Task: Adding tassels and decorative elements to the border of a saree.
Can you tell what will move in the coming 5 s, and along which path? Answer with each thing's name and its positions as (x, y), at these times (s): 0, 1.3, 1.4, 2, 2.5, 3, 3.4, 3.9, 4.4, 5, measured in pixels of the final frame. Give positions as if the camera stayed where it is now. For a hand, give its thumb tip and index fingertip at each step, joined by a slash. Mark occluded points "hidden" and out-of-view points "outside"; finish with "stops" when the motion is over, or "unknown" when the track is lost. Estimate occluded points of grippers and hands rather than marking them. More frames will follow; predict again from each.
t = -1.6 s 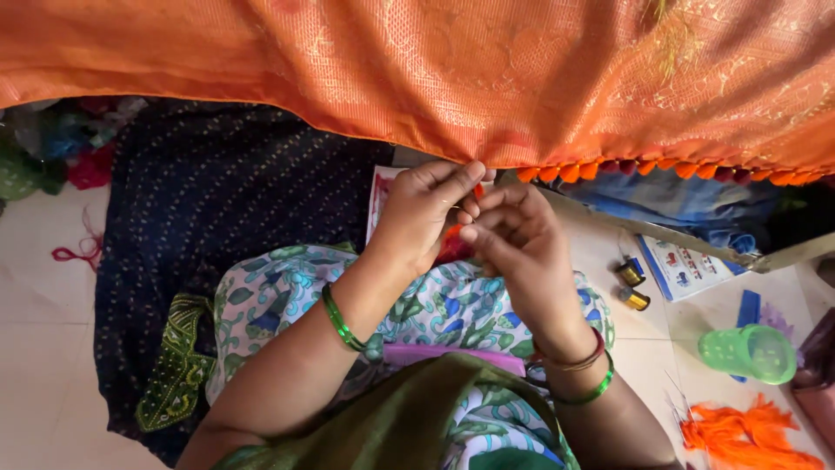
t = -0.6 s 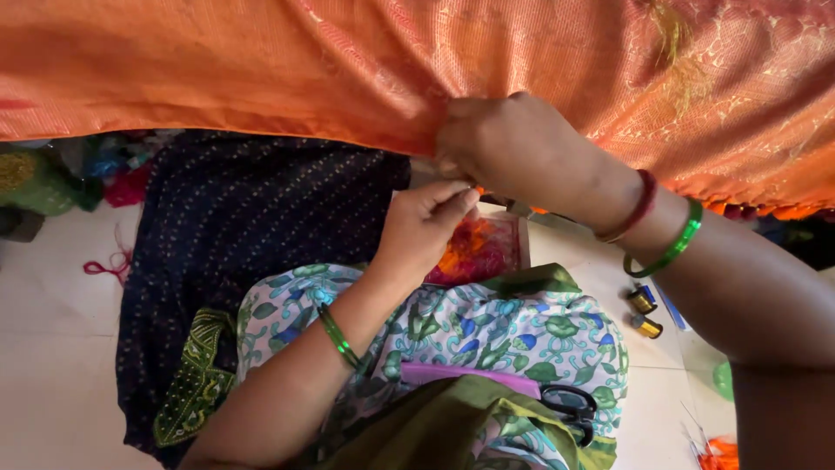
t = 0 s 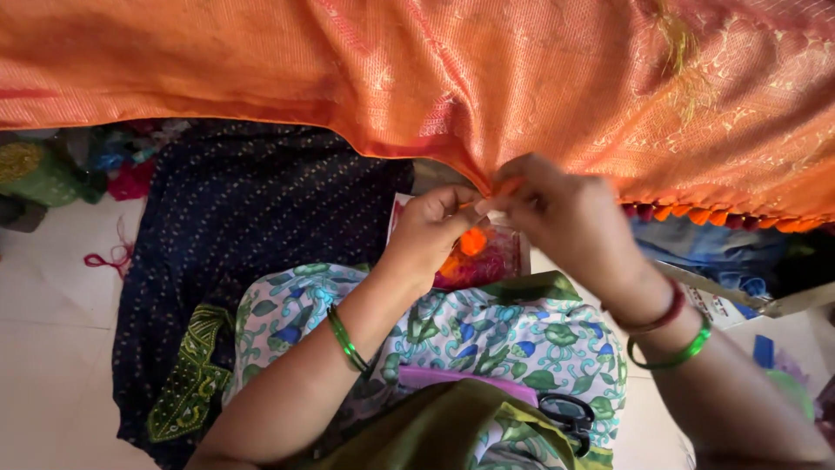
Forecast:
orange thread bundle: (472, 238) (466, 209) (467, 222) (474, 222) (465, 202) (483, 229) (476, 227) (478, 224) (490, 218) (478, 228)
left hand: (482, 206)/(485, 207) (482, 204)/(479, 200) (479, 205)/(480, 206) (485, 209)/(481, 202) (481, 197)/(478, 187) (488, 200)/(483, 196) (486, 201)/(481, 198) (492, 205)/(488, 201) (496, 227)/(488, 227) (485, 210)/(475, 208)
right hand: (496, 199)/(503, 182) (493, 177)/(494, 168) (492, 205)/(493, 192) (515, 215)/(497, 210) (492, 169)/(493, 161) (507, 198)/(508, 194) (509, 201)/(507, 193) (543, 201)/(544, 196) (507, 201)/(501, 206) (501, 196)/(497, 205)

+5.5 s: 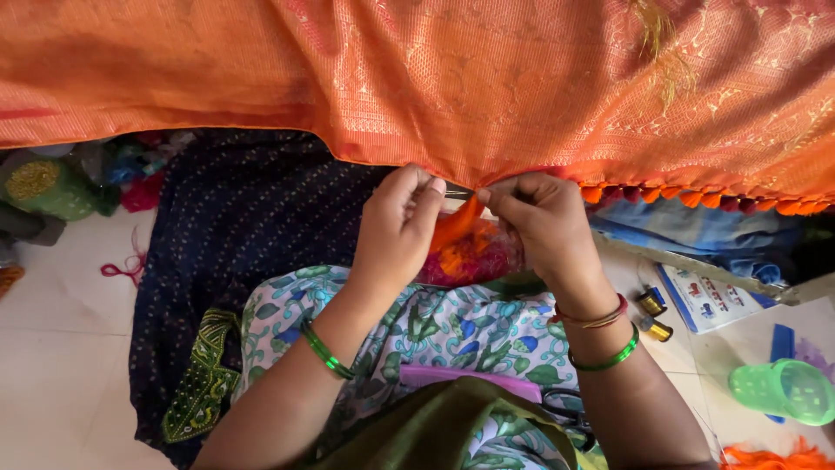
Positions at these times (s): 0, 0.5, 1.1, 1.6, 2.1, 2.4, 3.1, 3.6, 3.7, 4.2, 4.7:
orange thread bundle: (457, 223) (469, 227) (469, 227) (465, 228) (453, 237) (466, 221) (459, 220) (477, 228) (483, 231) (456, 236) (470, 249)
left hand: (441, 185)/(437, 198) (448, 181)/(460, 193) (413, 188)/(422, 189) (459, 208)/(460, 209) (409, 288)/(415, 292) (419, 323)/(418, 321) (445, 205)/(450, 205) (477, 211)/(470, 213) (483, 216)/(477, 217) (484, 233)/(480, 224) (473, 211)/(469, 215)
right hand: (485, 195)/(485, 203) (484, 194)/(486, 205) (482, 197)/(486, 205) (476, 196)/(479, 204) (480, 194)/(485, 203) (479, 196)/(486, 204) (474, 196)/(482, 206) (483, 196)/(486, 198) (488, 198)/(496, 199) (500, 223)/(492, 213) (492, 224)/(474, 202)

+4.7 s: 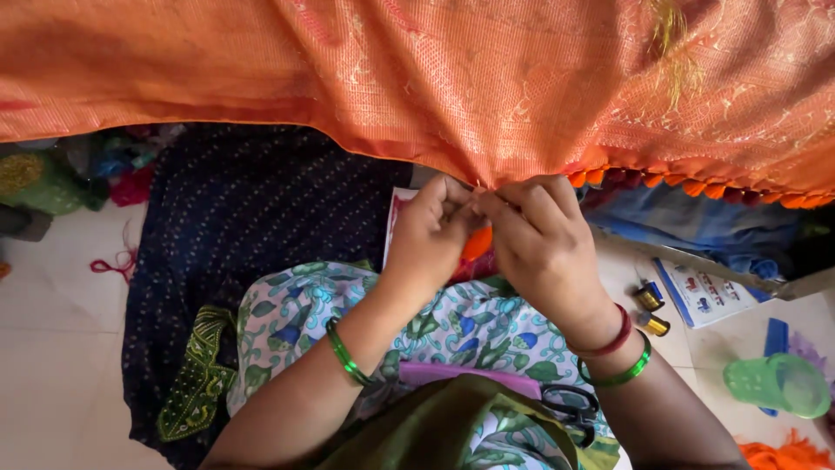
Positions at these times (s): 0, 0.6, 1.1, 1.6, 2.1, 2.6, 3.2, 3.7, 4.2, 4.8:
orange thread bundle: (478, 242) (493, 233) (482, 226) (476, 227) (479, 219) (497, 220) (499, 221) (492, 240) (474, 239) (476, 230)
left hand: (480, 203)/(475, 207) (482, 220)/(483, 214) (510, 231)/(505, 219) (465, 200)/(478, 184) (461, 178)/(459, 181) (487, 187)/(485, 185) (492, 188)/(485, 187) (490, 195)/(485, 186) (507, 204)/(501, 201) (464, 168)/(456, 174)
right hand: (501, 216)/(483, 193) (533, 184)/(528, 180) (510, 216)/(506, 212) (507, 205)/(510, 201) (522, 216)/(494, 201) (514, 211)/(510, 199) (515, 183)/(522, 147) (512, 197)/(502, 178) (528, 209)/(527, 193) (516, 190)/(525, 192)

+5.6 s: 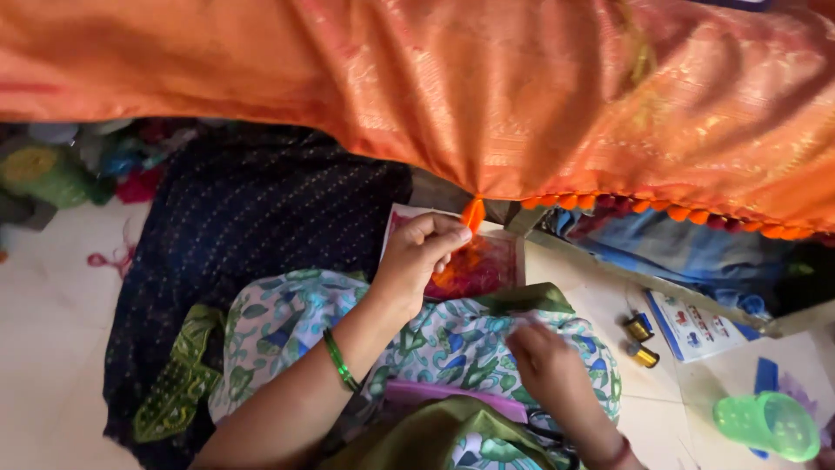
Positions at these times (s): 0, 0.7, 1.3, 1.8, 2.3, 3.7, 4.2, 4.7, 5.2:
orange thread bundle: (471, 219) (466, 202) (455, 201) (455, 197) (453, 194) (455, 219) (458, 239) (418, 247) (479, 286)
black-handled scissors: (545, 433) (537, 361) (531, 309) (533, 288) (538, 275) (542, 218) (548, 235) (530, 329) (518, 394)
left hand: (466, 233)/(465, 234) (460, 217)/(455, 216) (437, 202)/(429, 207) (434, 204)/(429, 207) (417, 174)/(443, 178) (457, 203)/(467, 208) (463, 211)/(467, 215) (419, 224)/(431, 227) (474, 253)/(491, 262)

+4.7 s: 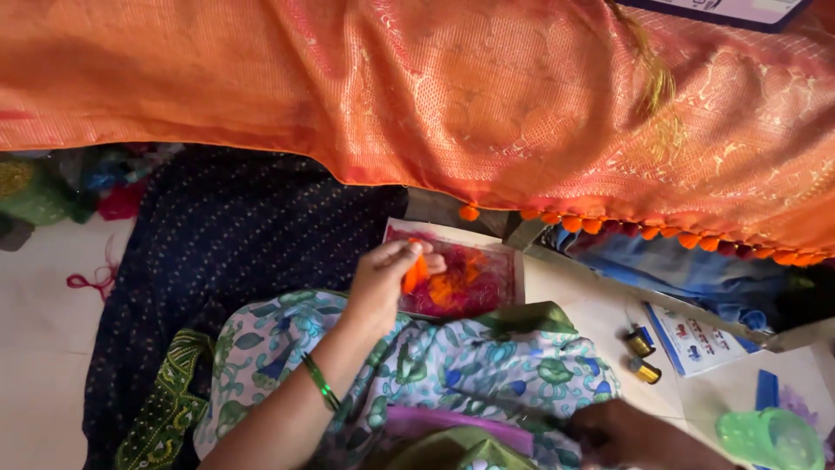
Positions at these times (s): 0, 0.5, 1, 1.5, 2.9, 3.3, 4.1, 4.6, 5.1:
orange thread bundle: (415, 272) (477, 312) (510, 289) (558, 316) (583, 381) stops
black-handled scissors: (537, 355) (529, 426) stops
maroon thread tuft with needle: hidden hidden hidden hidden outside outside outside outside (577, 351)
left hand: (416, 249)/(428, 252) (472, 280)/(489, 289) (460, 306)/(455, 281) (470, 318)/(458, 320) (420, 230)/(427, 221) (418, 253)/(417, 245) (472, 290)/(469, 285) (493, 314)/(492, 302) (576, 365)/(582, 321)
right hand: (582, 453)/(574, 426) (507, 328)/(488, 320) (519, 305)/(517, 297) (672, 309)/(664, 312) (621, 431)/(624, 425) outside outside outside (592, 351)/(584, 334)

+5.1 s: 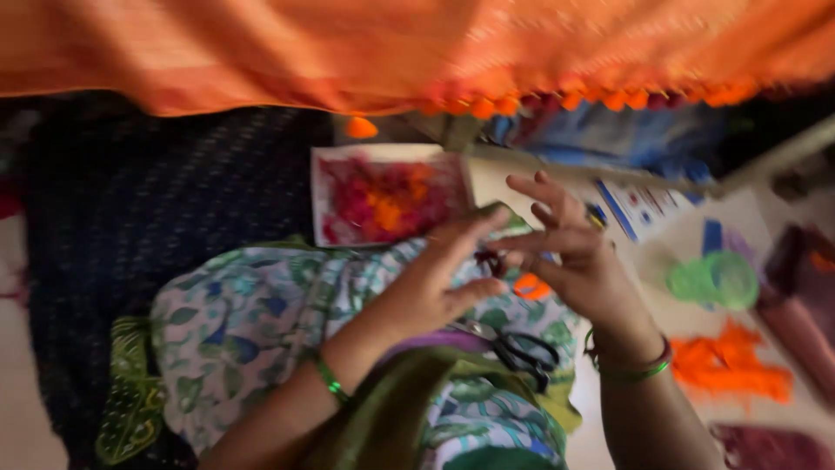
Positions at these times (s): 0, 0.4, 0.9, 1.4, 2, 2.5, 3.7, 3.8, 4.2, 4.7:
pink comb: (437, 341) (437, 341) (437, 341) (437, 341) (437, 341) (437, 341) (398, 348) (396, 345) (401, 355) (707, 361)
maroon thread tuft with needle: (492, 261) (437, 274) (425, 274) (437, 294) (441, 304) (432, 312) (293, 227) (303, 234) (382, 238) (621, 334)
left hand: (498, 276)/(498, 229) (446, 285)/(439, 294) (434, 284)/(430, 285) (451, 306)/(446, 308) (447, 313)/(454, 308) (443, 307)/(446, 291) (278, 213)/(282, 205) (286, 214)/(289, 205) (362, 208)/(367, 205) (594, 336)/(596, 333)
right hand: (515, 257)/(505, 242) (468, 255)/(461, 249) (474, 259)/(466, 243) (463, 266)/(458, 261) (461, 268)/(456, 265) (444, 278)/(442, 277) (459, 347)/(449, 333) (456, 347)/(446, 334) (459, 366)/(457, 347) (688, 387)/(685, 384)

